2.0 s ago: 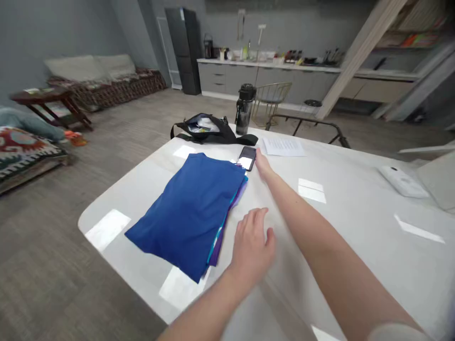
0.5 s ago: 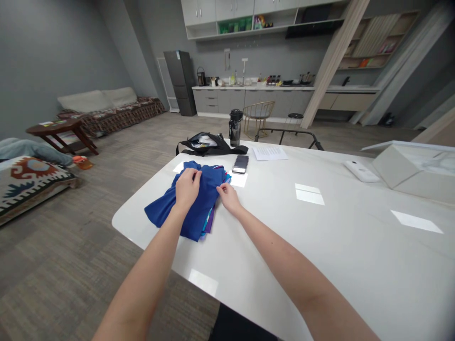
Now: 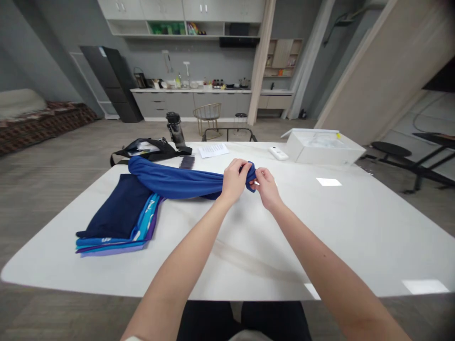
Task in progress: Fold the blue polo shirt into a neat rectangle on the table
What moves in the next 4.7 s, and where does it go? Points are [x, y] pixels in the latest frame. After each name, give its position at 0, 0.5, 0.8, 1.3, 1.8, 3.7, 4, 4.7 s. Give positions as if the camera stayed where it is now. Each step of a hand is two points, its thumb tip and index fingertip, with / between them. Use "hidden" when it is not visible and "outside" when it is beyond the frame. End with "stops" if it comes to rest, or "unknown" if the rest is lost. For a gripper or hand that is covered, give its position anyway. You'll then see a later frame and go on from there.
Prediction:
blue polo shirt: [192, 182] [256, 198] [248, 215] [252, 229] [248, 231] [245, 226] [248, 228] [254, 231]
left hand: [249, 164]/[250, 168] [281, 216]/[279, 222] [252, 204]/[245, 197] [262, 200]/[259, 203] [238, 195]/[232, 204] [201, 183]/[198, 183] [187, 183]/[185, 181] [231, 201]/[232, 197]
right hand: [256, 168]/[257, 173] [284, 208]/[287, 201] [250, 231]/[250, 229] [261, 213]/[259, 203] [244, 225]/[239, 221] [264, 200]/[265, 204] unknown

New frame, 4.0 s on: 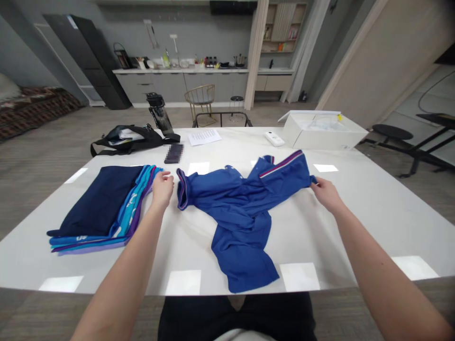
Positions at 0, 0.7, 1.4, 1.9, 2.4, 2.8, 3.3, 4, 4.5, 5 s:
blue polo shirt: [235, 221] [243, 225] [240, 218] [240, 226] [240, 213] [238, 216] [245, 207] [243, 204] [242, 197] [239, 201]
left hand: [171, 175]/[170, 172] [220, 192]/[222, 188] [219, 172]/[215, 169] [219, 197]/[233, 183] [221, 152]/[213, 138] [196, 185]/[193, 184] [194, 176]/[194, 173] [219, 159]/[215, 156] [244, 215]/[246, 210] [196, 235]/[207, 218]

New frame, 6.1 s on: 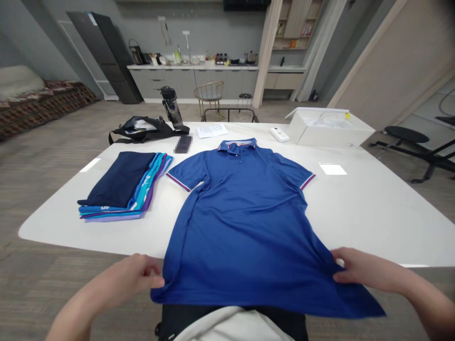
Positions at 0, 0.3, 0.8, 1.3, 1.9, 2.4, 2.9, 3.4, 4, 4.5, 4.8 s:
blue polo shirt: [243, 220] [244, 203] [245, 209] [247, 198] [244, 192] stops
left hand: [163, 274]/[156, 275] [201, 201]/[201, 199] [203, 157]/[200, 156] [208, 142]/[206, 140] [228, 142]/[230, 140] [235, 139]/[234, 139] [230, 143]/[235, 143] [229, 142]/[228, 137] [228, 143]/[232, 142] [241, 139]/[243, 139] [241, 145]/[243, 139]
right hand: [329, 270]/[327, 264] [304, 221]/[305, 219] [285, 161]/[288, 162] [294, 146]/[294, 145] [252, 145]/[251, 143] [249, 141]/[251, 143] [251, 138]/[249, 142] [248, 144]/[247, 144] [249, 145]/[247, 143] [250, 145]/[248, 143] [251, 141]/[250, 141]

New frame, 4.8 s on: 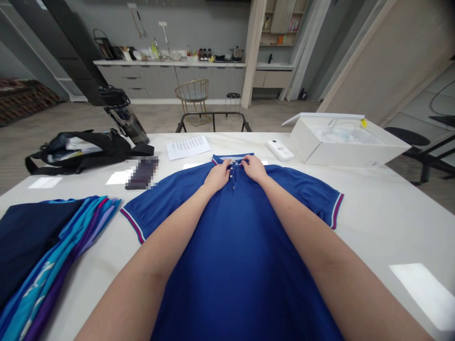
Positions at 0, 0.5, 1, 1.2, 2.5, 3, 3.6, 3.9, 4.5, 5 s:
blue polo shirt: [237, 246] [237, 249] [238, 259] [239, 264] [237, 251] [233, 237] [237, 271] [235, 282] [239, 305] [242, 323]
left hand: [229, 170]/[231, 160] [230, 170]/[229, 160] [181, 193]/[174, 184] [171, 190]/[172, 183] [217, 169]/[221, 155] [221, 156]/[220, 148] [197, 212]/[197, 199] [211, 282]/[211, 251] outside outside
right hand: [242, 162]/[241, 161] [249, 166]/[245, 159] [294, 190]/[301, 182] [302, 187]/[301, 180] [246, 166]/[246, 155] [236, 158]/[235, 153] [281, 208]/[281, 195] [262, 275]/[258, 245] outside outside

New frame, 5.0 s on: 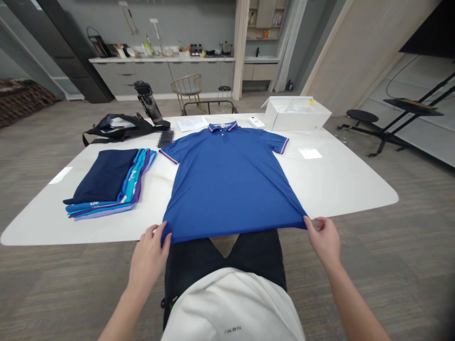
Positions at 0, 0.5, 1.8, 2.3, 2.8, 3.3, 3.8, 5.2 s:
left hand: [169, 235]/[167, 223] [168, 244]/[165, 240] [189, 148]/[185, 146] [167, 148]/[161, 147] [187, 146]/[188, 144] [251, 144]/[248, 140] [259, 144]/[256, 140] [284, 213]/[287, 203]
right hand: [305, 218]/[312, 218] [311, 222]/[318, 233] [264, 140]/[266, 139] [281, 137]/[287, 135] [281, 140]/[286, 140] [282, 136]/[286, 136] [265, 153]/[263, 150] [281, 183]/[280, 175]

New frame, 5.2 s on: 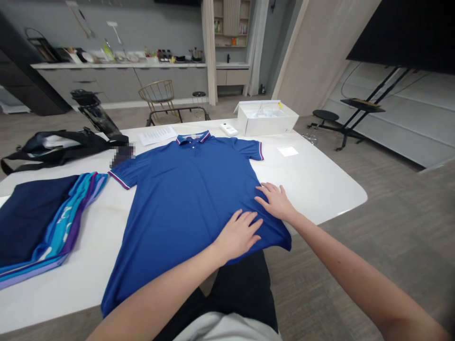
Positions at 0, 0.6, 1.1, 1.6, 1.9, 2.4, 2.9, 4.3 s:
blue polo shirt: [198, 202] [207, 197] [204, 189] [191, 194] [191, 200] [189, 196] [187, 198] [185, 212]
left hand: [261, 236]/[264, 222] [226, 141]/[227, 138] [226, 140]/[227, 139] [178, 134]/[186, 146] [181, 161]/[180, 162] [174, 149]/[176, 153] [173, 146]/[171, 150] [168, 164]/[176, 162]
right hand: [257, 196]/[256, 187] [257, 143]/[262, 141] [249, 140]/[256, 143] [189, 134]/[189, 136] [206, 142]/[203, 143] [209, 136]/[211, 139] [207, 137]/[208, 137] [212, 195]/[214, 188]

